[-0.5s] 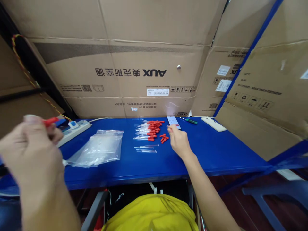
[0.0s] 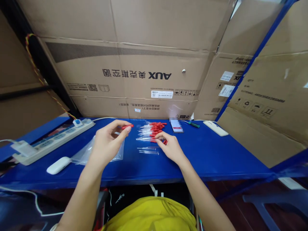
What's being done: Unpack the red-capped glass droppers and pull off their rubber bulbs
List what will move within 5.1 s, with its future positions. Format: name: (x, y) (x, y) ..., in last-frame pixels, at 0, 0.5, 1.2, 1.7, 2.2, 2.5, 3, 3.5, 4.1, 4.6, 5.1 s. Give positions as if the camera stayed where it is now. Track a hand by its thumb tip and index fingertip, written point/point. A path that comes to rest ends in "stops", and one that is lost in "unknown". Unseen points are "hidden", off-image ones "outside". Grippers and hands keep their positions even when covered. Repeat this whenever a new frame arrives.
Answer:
red rubber bulb: (128, 127) (149, 138) (155, 140) (155, 139) (164, 138) (167, 137) hidden hidden hidden hidden hidden
red rubber bulb: (154, 141) (154, 141) (154, 141) (154, 141) (154, 141) (154, 141) (154, 141) (154, 144) (154, 137) (154, 136) (155, 134)
left hand: (132, 128)/(130, 126) (150, 137)/(149, 137) (155, 138)/(155, 141) (155, 140)/(156, 142) (151, 139)/(153, 138) (149, 140)/(151, 141) (149, 141)/(151, 142) (149, 144)/(152, 144) (150, 139)/(153, 137) (154, 137)/(154, 130) (153, 137)/(156, 141)
right hand: (156, 139)/(155, 140) (155, 146)/(153, 147) (158, 141)/(158, 142) (157, 144)/(154, 140) (165, 140)/(166, 141) (167, 139)/(168, 136) (158, 143)/(156, 140) (158, 145)/(156, 145) (156, 139)/(154, 136) (153, 140)/(152, 142) (154, 140)/(153, 140)

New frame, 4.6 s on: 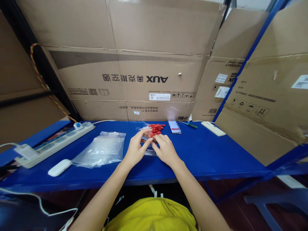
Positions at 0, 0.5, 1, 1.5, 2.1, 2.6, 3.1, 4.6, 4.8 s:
red rubber bulb: (152, 137) (154, 135) (155, 136) (149, 137) (148, 140) (138, 133) (128, 125) (164, 139) hidden
clear glass dropper tube: hidden hidden hidden hidden (151, 141) (168, 129) (146, 143) (153, 148) (153, 148)
left hand: (152, 138)/(153, 131) (151, 138)/(154, 142) (152, 139)/(153, 133) (148, 137)/(145, 146) (145, 134)/(140, 146) unknown
right hand: (152, 141)/(151, 143) (152, 141)/(152, 141) (157, 136)/(154, 136) (150, 143)/(150, 146) (150, 144)/(150, 146) (167, 133)/(164, 135) (153, 142)/(153, 142) (165, 139)/(165, 138) (161, 138)/(161, 138)

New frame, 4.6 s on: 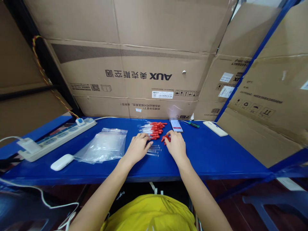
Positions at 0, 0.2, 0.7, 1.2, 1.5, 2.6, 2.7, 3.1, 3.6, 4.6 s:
red rubber bulb: (154, 139) (154, 139) (158, 135) (151, 135) (150, 137) (136, 126) (138, 129) (151, 137) (157, 138) (168, 136)
clear glass dropper tube: hidden (147, 138) (151, 137) (152, 138) (153, 139) (148, 144) (147, 145) (150, 147) (153, 149) hidden
left hand: (152, 141)/(152, 142) (153, 137)/(153, 139) (157, 139)/(155, 139) (151, 134)/(146, 142) (149, 133)/(142, 142) (138, 127)/(136, 126) (142, 130)/(139, 128) (152, 138)/(149, 139) (157, 140)/(153, 144) (153, 145)/(152, 142)
right hand: (166, 137)/(166, 137) (162, 136)/(163, 136) (161, 133)/(158, 134) (153, 141)/(153, 143) (152, 142)/(153, 144) (154, 141)/(154, 141) (152, 145)/(153, 145) (153, 148)/(154, 147) (159, 141)/(158, 139) (169, 139)/(168, 136)

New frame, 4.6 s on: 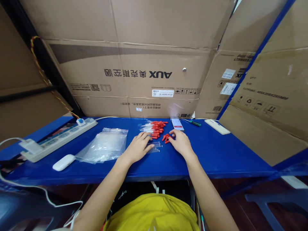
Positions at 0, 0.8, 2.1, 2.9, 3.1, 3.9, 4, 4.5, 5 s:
red rubber bulb: (155, 137) (155, 137) (154, 137) (131, 125) (110, 118) (146, 133) (147, 134) (162, 134) (170, 136)
clear glass dropper tube: hidden hidden hidden (163, 134) (178, 127) (148, 147) (148, 147) (153, 146) (153, 146)
left hand: (153, 145)/(153, 142) (152, 144)/(153, 141) (152, 136)/(149, 144) (136, 124)/(131, 137) (107, 114)/(111, 124) (148, 134)/(145, 133) (149, 134)/(146, 135) (150, 135)/(151, 138) (143, 141)/(148, 141)
right hand: (170, 138)/(169, 134) (167, 136)/(165, 135) (154, 140)/(155, 141) (165, 135)/(165, 137) (178, 127)/(175, 129) (152, 148)/(153, 148) (153, 148)/(154, 147) (162, 134)/(162, 134) (170, 136)/(170, 136)

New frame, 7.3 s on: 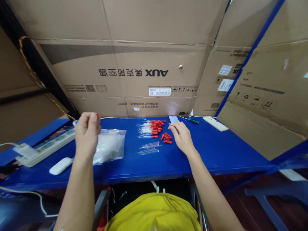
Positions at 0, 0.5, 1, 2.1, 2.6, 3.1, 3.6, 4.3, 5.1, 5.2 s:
red rubber bulb: (98, 116) (134, 128) (147, 136) (175, 137) (173, 139) hidden hidden hidden hidden hidden
clear glass dropper tube: (170, 125) (146, 147) (147, 148) (154, 149) hidden hidden hidden hidden hidden hidden
red-capped glass dropper: hidden hidden hidden (152, 137) (152, 137) (152, 133) (155, 131) (152, 136) (148, 139) (148, 139)
left hand: (99, 115)/(101, 121) (138, 128)/(136, 127) (149, 136)/(150, 136) (154, 145)/(154, 143) (154, 145)/(154, 142) (149, 134)/(153, 134) (153, 137)/(151, 128) (151, 136)/(146, 145) (144, 132)/(139, 145) (144, 132)/(139, 145)
right hand: (171, 128)/(167, 130) (152, 146)/(153, 147) (152, 149)/(153, 146) (176, 140)/(175, 138) (177, 136)/(174, 133) (162, 132)/(161, 133) (160, 131)/(158, 131) (151, 142)/(149, 142) (150, 141)/(151, 145) (150, 141)/(151, 145)

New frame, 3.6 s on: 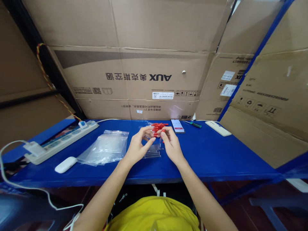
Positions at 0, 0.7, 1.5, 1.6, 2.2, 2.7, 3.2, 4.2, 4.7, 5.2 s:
red-capped glass dropper: (157, 133) (154, 138) (150, 140) stops
left hand: (155, 139)/(153, 130) (153, 138)/(148, 147) (147, 133)/(142, 146) (146, 133)/(141, 146) (144, 134)/(143, 146) (144, 134)/(142, 147) (144, 133)/(139, 147) (152, 137)/(145, 146) (151, 134)/(143, 145) (148, 132)/(141, 144)
right hand: (162, 133)/(160, 133) (153, 144)/(151, 144) (152, 143)/(153, 146) (152, 143)/(153, 146) (151, 144)/(153, 148) (151, 144)/(153, 148) (151, 144)/(153, 147) (152, 143)/(154, 145) stops

